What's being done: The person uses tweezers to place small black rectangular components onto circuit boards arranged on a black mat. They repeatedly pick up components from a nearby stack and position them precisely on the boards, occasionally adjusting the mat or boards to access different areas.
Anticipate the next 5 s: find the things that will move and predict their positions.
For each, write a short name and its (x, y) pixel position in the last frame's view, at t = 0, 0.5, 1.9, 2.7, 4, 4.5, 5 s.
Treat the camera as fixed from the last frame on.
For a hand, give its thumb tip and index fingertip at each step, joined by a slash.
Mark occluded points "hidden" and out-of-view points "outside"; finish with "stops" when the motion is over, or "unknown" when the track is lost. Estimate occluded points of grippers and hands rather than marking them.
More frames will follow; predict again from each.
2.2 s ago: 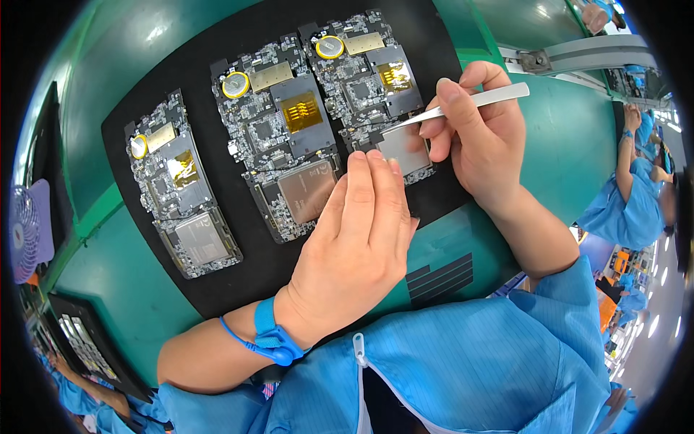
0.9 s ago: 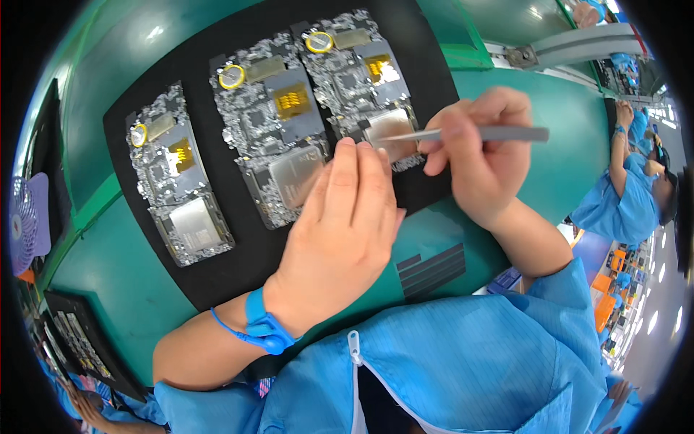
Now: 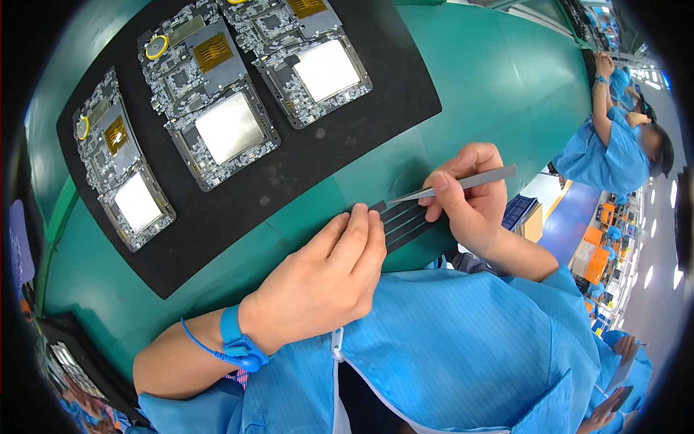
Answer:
metal tweezers: (453, 186) (463, 171) (297, 54) (289, 111) (444, 179) (449, 126) (183, 91)
small black pad: (378, 207) (391, 204) (216, 122) hidden (195, 124) (195, 124) hidden
small black pad: hidden hidden hidden hidden (372, 205) (374, 154) (146, 178)
left hand: (366, 258)/(366, 229) (363, 257)/(364, 232) (281, 204)/(257, 161) (285, 213)/(255, 154) (354, 283)/(361, 220) (311, 265)/(278, 200) (246, 237)/(188, 199)
right hand: (436, 181)/(453, 165) (461, 151)/(466, 141) (259, 54)/(285, 36) (249, 112)/(264, 81) (431, 171)/(438, 158) (454, 100)/(448, 87) (149, 93)/(176, 69)

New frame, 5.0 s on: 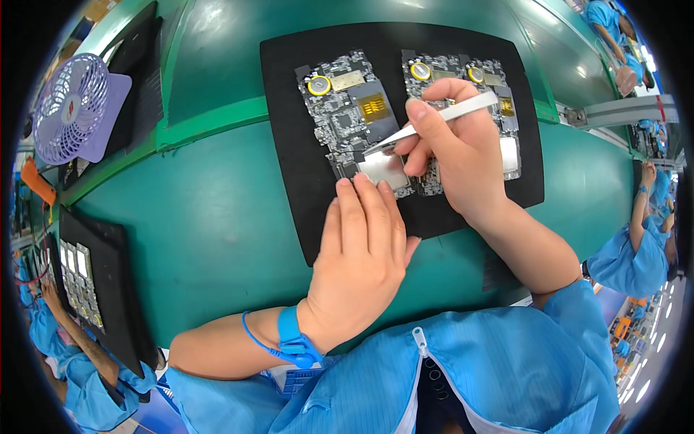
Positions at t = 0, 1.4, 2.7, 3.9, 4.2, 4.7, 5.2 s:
metal tweezers: (436, 119) (438, 143) (446, 128) (432, 123) (429, 118) stops
right hand: (419, 104)/(425, 97) (425, 134)/(440, 116) (444, 110)/(450, 95) (421, 103)/(429, 92) (413, 101)/(419, 90) (413, 101)/(420, 90) (407, 104)/(418, 89)

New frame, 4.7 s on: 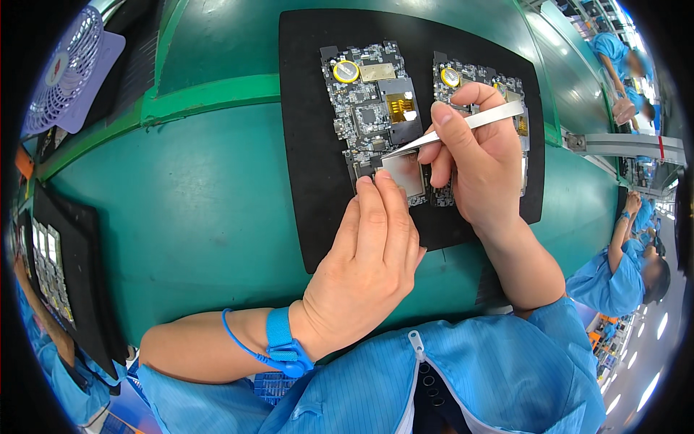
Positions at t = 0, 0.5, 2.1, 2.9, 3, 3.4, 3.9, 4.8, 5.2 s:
metal tweezers: (455, 128) (454, 127) (553, 176) hidden hidden hidden (308, 188) (307, 244) (541, 215)
black mat with three circuit boards: (427, 132) (427, 132) (450, 157) (580, 226) (586, 231) stops
stacked black mats with circuit boards: (63, 271) (63, 271) (63, 271) (63, 271) (63, 271) (65, 271) (124, 343) (182, 352) (455, 108)
right hand: (445, 107)/(450, 96) (437, 108)/(446, 95) (541, 183)/(535, 168) unknown

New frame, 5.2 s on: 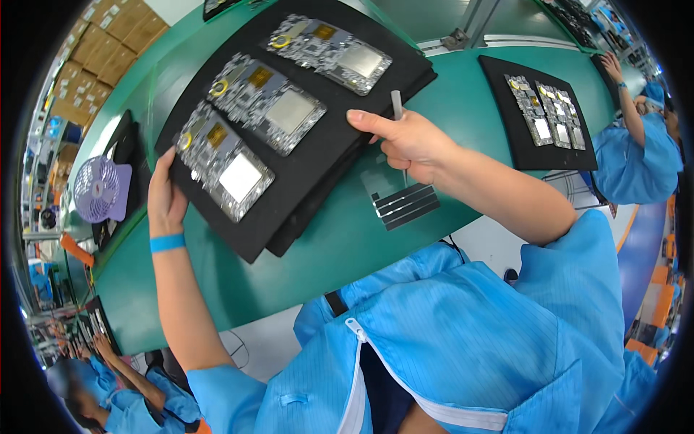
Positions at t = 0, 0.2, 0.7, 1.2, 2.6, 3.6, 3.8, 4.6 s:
metal tweezers: (399, 125) (410, 125) (409, 226) (434, 170) (383, 190) (383, 46) (373, 52) hidden
stacked black mats with circuit boards: (276, 114) (300, 107) (295, 108) (292, 128) stops
clear sheet of black adhesive pads: (403, 202) (403, 202) (380, 222) (391, 225) stops
small black pad: hidden hidden hidden hidden (349, 226) (355, 87) (351, 99) hidden
left hand: (171, 150)/(183, 143) (193, 119)/(209, 112) (197, 154)/(208, 142) (246, 232)/(222, 201) (364, 282)/(367, 238) (386, 157)/(380, 114) (382, 157)/(375, 122) (385, 154)/(373, 119)
right hand: (354, 111)/(374, 137) (379, 144)/(390, 154) (404, 241)/(385, 181) (426, 142)/(407, 171) (365, 198)/(371, 201) (376, 33)/(375, 48) (362, 44)/(365, 60) unknown

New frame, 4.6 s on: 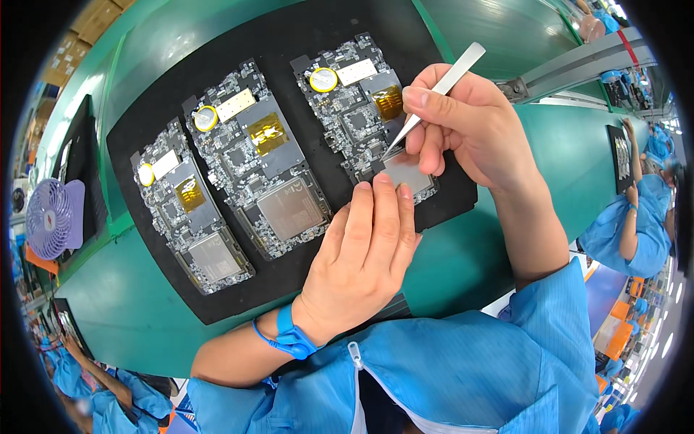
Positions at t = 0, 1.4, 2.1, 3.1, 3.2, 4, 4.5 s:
metal tweezers: hidden (460, 174) (464, 171) (460, 274) (461, 275) (460, 269) (460, 263)
left hand: (404, 234)/(402, 193) (406, 233)/(403, 196) (400, 232)/(407, 189) (381, 334)/(399, 299) stops

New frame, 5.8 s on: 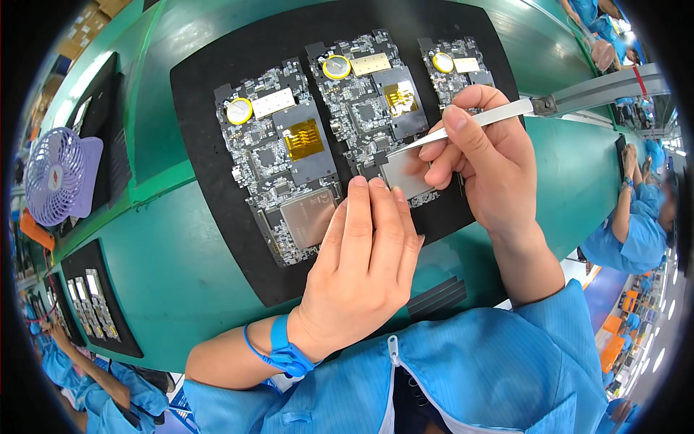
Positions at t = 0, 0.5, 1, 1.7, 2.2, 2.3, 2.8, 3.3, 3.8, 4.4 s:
metal tweezers: (464, 126) (469, 128) (466, 165) (508, 240) (505, 269) (505, 268) (502, 263) (516, 252) (386, 170) (379, 159)
small black pad: (381, 158) (381, 153) (339, 126) (339, 126) (339, 126) (339, 126) (339, 126) hidden hidden hidden
small black pad: hidden hidden hidden hidden (450, 276) (450, 276) (452, 276) (466, 271) (291, 200) (296, 199)
left hand: (403, 238)/(396, 197) (394, 239)/(391, 202) (395, 243)/(393, 202) (406, 321)/(418, 302) (419, 317)/(434, 292) (419, 316)/(434, 292) (422, 315)/(428, 297) (420, 317)/(435, 294) (354, 268)/(332, 232) (355, 264)/(335, 232)
right hand: (460, 110)/(451, 104) (453, 120)/(450, 107) (443, 160)/(459, 140) (509, 236)/(513, 219) (495, 266)/(500, 257) (495, 267)/(499, 257) (495, 260)/(494, 250) (522, 237)/(518, 228) (376, 155)/(377, 133) (366, 146)/(372, 130)

